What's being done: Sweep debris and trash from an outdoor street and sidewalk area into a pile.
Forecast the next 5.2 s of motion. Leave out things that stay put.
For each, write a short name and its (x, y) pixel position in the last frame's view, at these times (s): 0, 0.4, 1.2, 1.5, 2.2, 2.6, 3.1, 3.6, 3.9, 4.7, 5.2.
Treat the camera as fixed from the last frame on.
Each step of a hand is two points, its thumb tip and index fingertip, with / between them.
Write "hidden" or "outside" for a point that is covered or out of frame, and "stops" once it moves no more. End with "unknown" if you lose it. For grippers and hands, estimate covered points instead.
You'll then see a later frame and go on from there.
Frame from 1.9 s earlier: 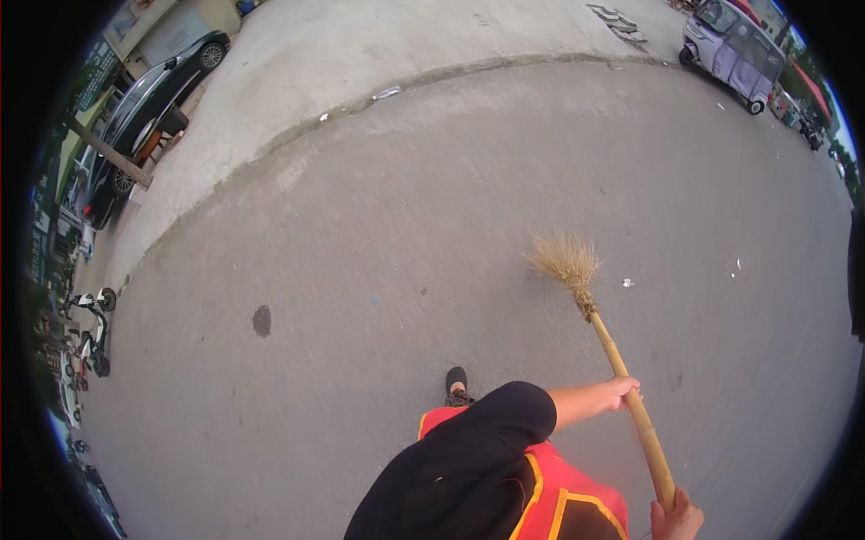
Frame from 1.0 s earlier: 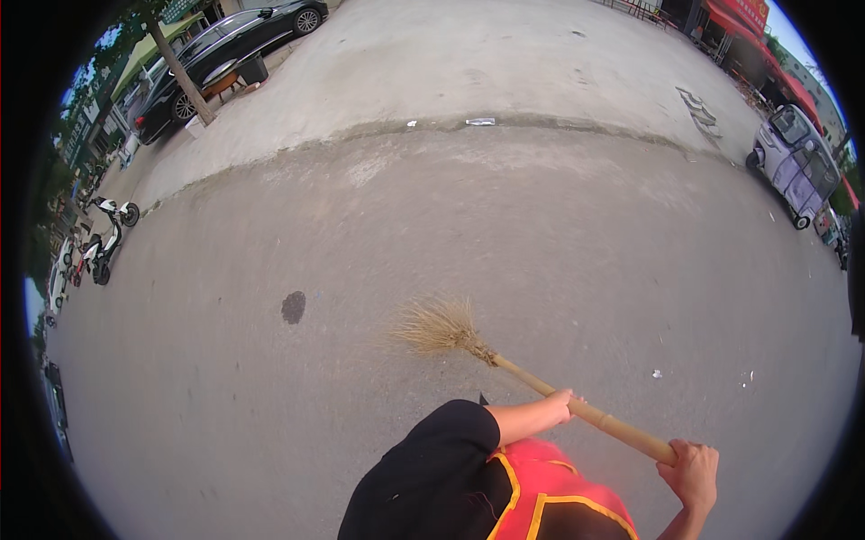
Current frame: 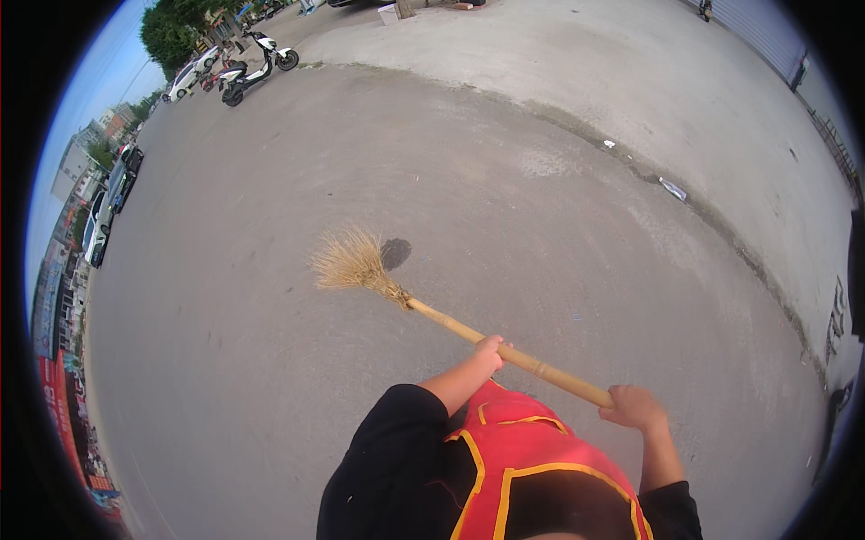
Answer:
bamboo straw broom: (453, 325) (398, 254) (601, 202) (630, 198) (609, 110) (661, 169) (673, 186) (725, 253) (704, 234) (759, 271) (801, 325)
crumpled white tissue: (610, 143) (610, 143) (610, 143) (610, 143) (610, 143) (658, 152) (709, 190) (767, 267) (752, 395) stops
left hand: (501, 338)/(498, 339) (439, 266)/(438, 269) (640, 260)/(638, 267) (652, 257)/(649, 264) (610, 140)/(608, 145) (660, 212)/(657, 214) (656, 232)/(654, 232) (699, 295)/(696, 296) (674, 282)/(668, 285) (727, 311)/(725, 312) (771, 359)/(766, 358)
right hand: (609, 412)/(619, 404) (514, 286)/(522, 278) (649, 228)/(668, 240) (681, 267)/(692, 268) (626, 137)/(634, 140) (666, 145)/(679, 153) (695, 188)/(701, 200) (733, 266)/(730, 271) (789, 324)/(781, 319) (822, 299)/(816, 299) (838, 313)/(832, 312)

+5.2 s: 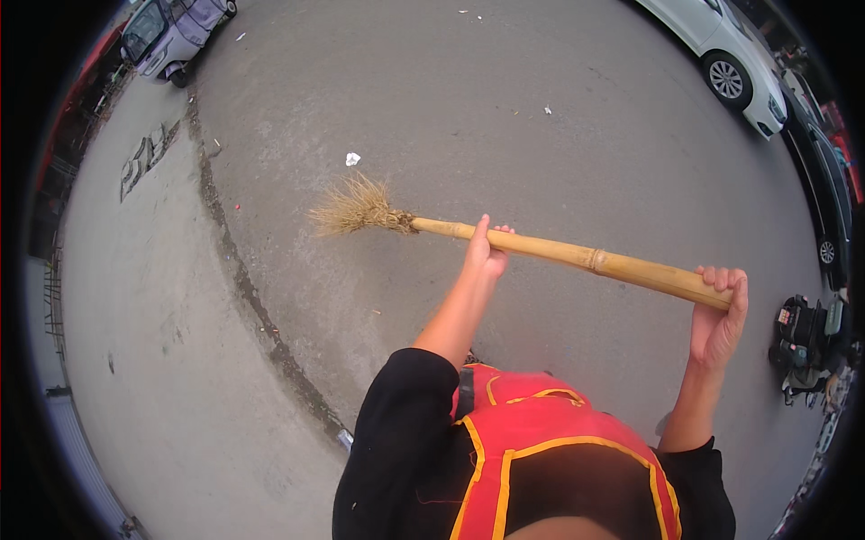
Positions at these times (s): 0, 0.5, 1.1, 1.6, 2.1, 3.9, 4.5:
bamboo straw broom: (466, 232) (668, 387) (615, 345) (606, 200) (570, 141) (545, 9) outside
crumpled grey-white paper scrap: (547, 111) (547, 111) (547, 111) (547, 111) (555, 64) (331, 69) (331, 69)
small orange wrapper: hidden (463, 11) (463, 11) (463, 11) (463, 11) (463, 11) outside
small white paper ball: hidden (479, 18) (479, 18) (479, 18) (479, 18) (479, 18) outside
left hand: (489, 219)/(495, 227) (665, 400)/(658, 404) (598, 345)/(594, 346) (614, 227)/(609, 234) (581, 178)/(579, 181) (567, 35)/(567, 37) (555, 9)/(556, 11)
right hand: (746, 284)/(734, 292) outside (690, 486)/(688, 481) (670, 373)/(679, 357) (628, 224)/(628, 220) (597, 15)/(597, 15) (597, 9)/(594, 5)

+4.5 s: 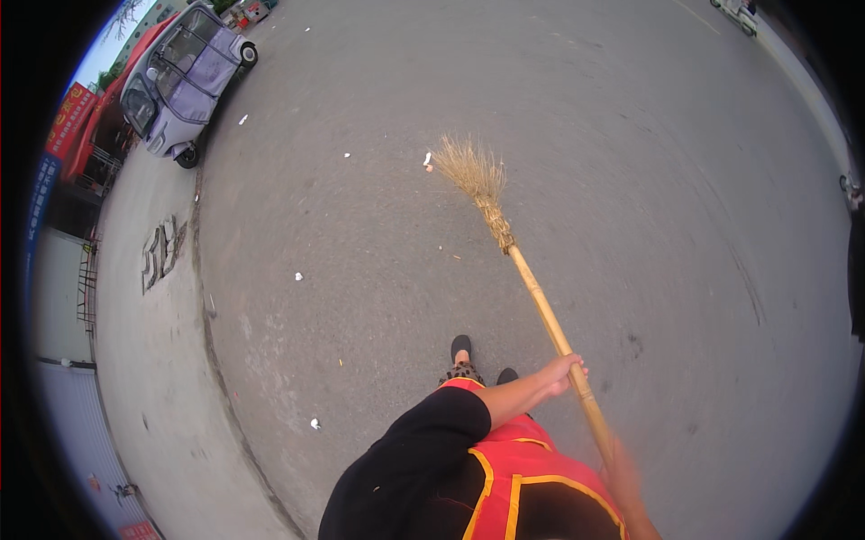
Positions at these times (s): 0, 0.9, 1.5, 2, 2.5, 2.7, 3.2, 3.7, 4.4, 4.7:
bamboo straw broom: (538, 297) (462, 167) (446, 172) (485, 130) (410, 52) (406, 68) (374, 34) (341, 117) (319, 118) (309, 147)
crumpled grey-white paper scrap: (299, 277) (299, 277) (299, 277) (299, 277) (299, 277) (299, 277) (299, 277) (299, 277) (269, 186) (259, 142)
small orange wrapper: (428, 163) (331, 171) (331, 171) (331, 171) (331, 171) (331, 171) (315, 115) (310, 105) stops
small white paper ball: (346, 155) (315, 91) stops
left hand: (576, 354)/(576, 356) (510, 192)/(512, 196) (492, 157)/(495, 159) (491, 134)/(494, 131) (442, 44)/(446, 48) (428, 65)/(434, 68) (396, 34)/(399, 35) (361, 121)/(363, 122) (341, 101)/(344, 102) (339, 123)/(341, 127)
right hand: (604, 463)/(616, 439) (582, 237)/(577, 212) (584, 100)/(576, 98) (493, 17)/(493, 17) outside outside outside (381, 31)/(375, 30) (393, 47)/(386, 41) (381, 59)/(376, 55)

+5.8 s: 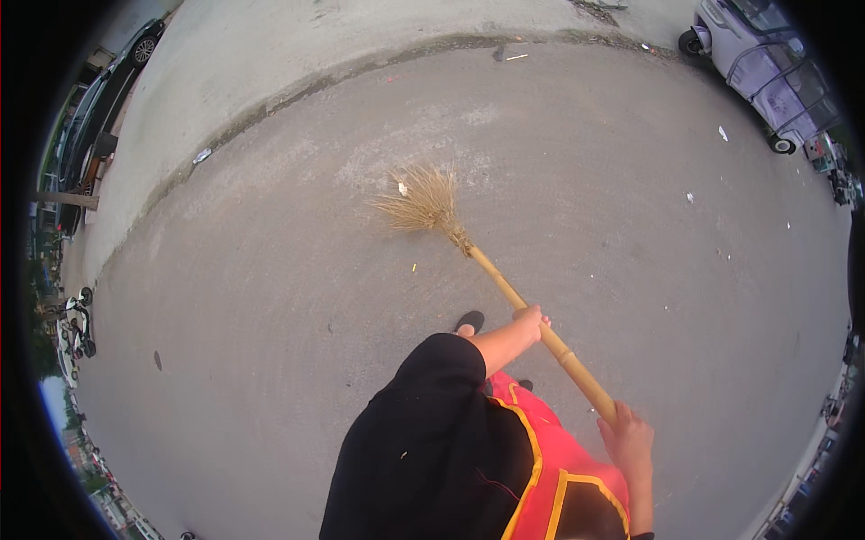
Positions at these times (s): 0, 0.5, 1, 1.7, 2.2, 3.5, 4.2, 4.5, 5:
bamboo straw broom: (507, 289) (614, 303) (663, 285) (684, 196) (731, 210) (753, 170) (737, 181) (703, 192) (711, 171)
crumpled white tissue: (403, 189) (612, 147) (708, 194) stops
left hand: (534, 307)/(532, 310) (617, 344)/(613, 343) (648, 309)/(643, 311) (665, 226)/(660, 229) (720, 249)/(715, 251) (731, 194)/(728, 198) (716, 198)/(713, 198) (670, 174)/(667, 176) (678, 159)/(675, 161)
right hand: (599, 425)/(615, 406) (617, 469)/(631, 462) (704, 408)/(713, 407) (754, 274)/(758, 278) (773, 296)/(775, 298) (801, 197)/(802, 207) (716, 174)/(715, 189) (673, 111)/(673, 130) (702, 82)/(700, 99)

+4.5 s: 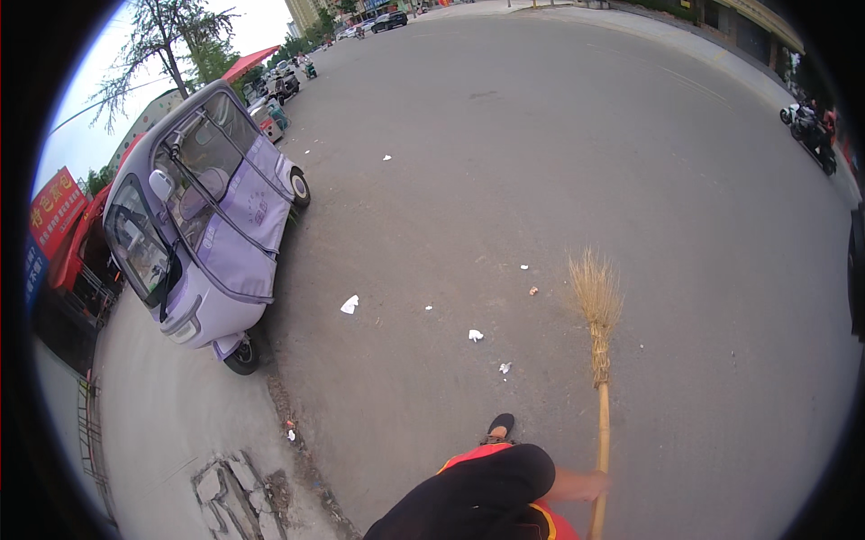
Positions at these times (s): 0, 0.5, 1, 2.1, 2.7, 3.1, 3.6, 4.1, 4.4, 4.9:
bamboo straw broom: (604, 432) (569, 433) (504, 360) (570, 275) (473, 207) (494, 250) (510, 179) (485, 175) (476, 179) (408, 175)
crumpled white tissue: (476, 335) (476, 335) (476, 335) (476, 335) (476, 335) (476, 335) (448, 288) (407, 219) stops
small orange wrapper: (534, 290) (534, 290) (406, 254) (392, 218) stops
left hand: (609, 483)/(604, 479) (565, 471)/(564, 470) (524, 404)/(525, 401) (596, 308)/(593, 311) (505, 217)/(505, 221) (499, 260)/(503, 261) (522, 178)/(524, 179) (503, 172)/(505, 176) (488, 179)/(492, 179) (434, 160)/(437, 163)
right hand: outside outside/(535, 535) (505, 509)/(528, 480) (644, 335)/(638, 319) (588, 186)/(585, 182) (517, 158)/(515, 160) (545, 99)/(542, 96) (544, 105)/(541, 102) (501, 99)/(497, 96) (473, 98)/(470, 94)

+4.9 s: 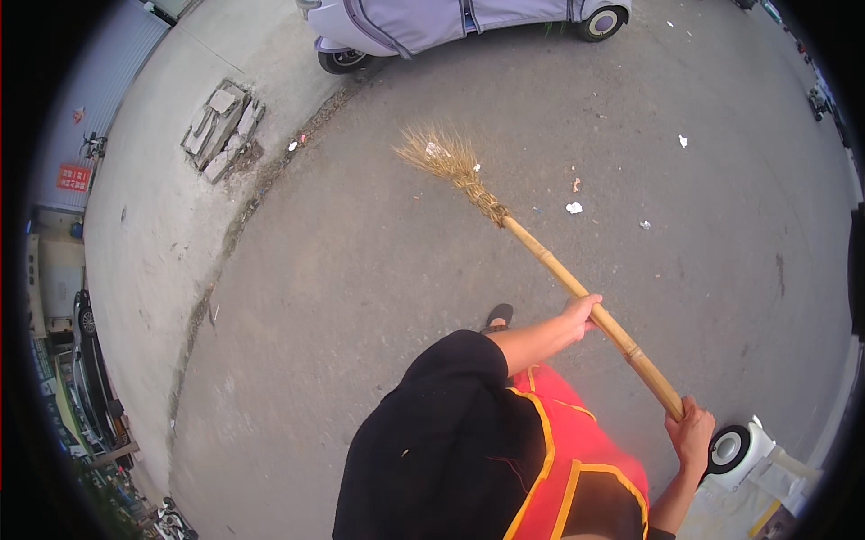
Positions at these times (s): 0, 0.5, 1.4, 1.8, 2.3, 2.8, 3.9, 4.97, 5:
bamboo straw broom: (551, 262) (513, 248) (545, 290) (490, 268) (344, 254) (262, 185) (282, 191) (250, 190) (252, 189)
large flat white paper piece: (435, 150) (436, 153) (562, 129) stops
small crumpled white paper: (292, 146) (292, 146) (292, 146) (292, 146) (292, 146) (292, 146) (263, 135) (242, 142) (242, 142)
left hand: (598, 298)/(595, 301) (542, 273)/(542, 275) (576, 313)/(574, 317) (520, 309)/(519, 308) (395, 274)/(396, 274) (297, 199)/(299, 200) (311, 221)/(314, 224) (284, 209)/(285, 211) (287, 208)/(288, 211)
right hand: (674, 416)/(684, 415) (612, 372)/(627, 363) (649, 431)/(659, 427) (526, 453)/(541, 454) (439, 362)/(449, 357) (276, 233)/(287, 224) (276, 288)/(288, 282) (268, 236)/(279, 229) (268, 238)/(280, 232)

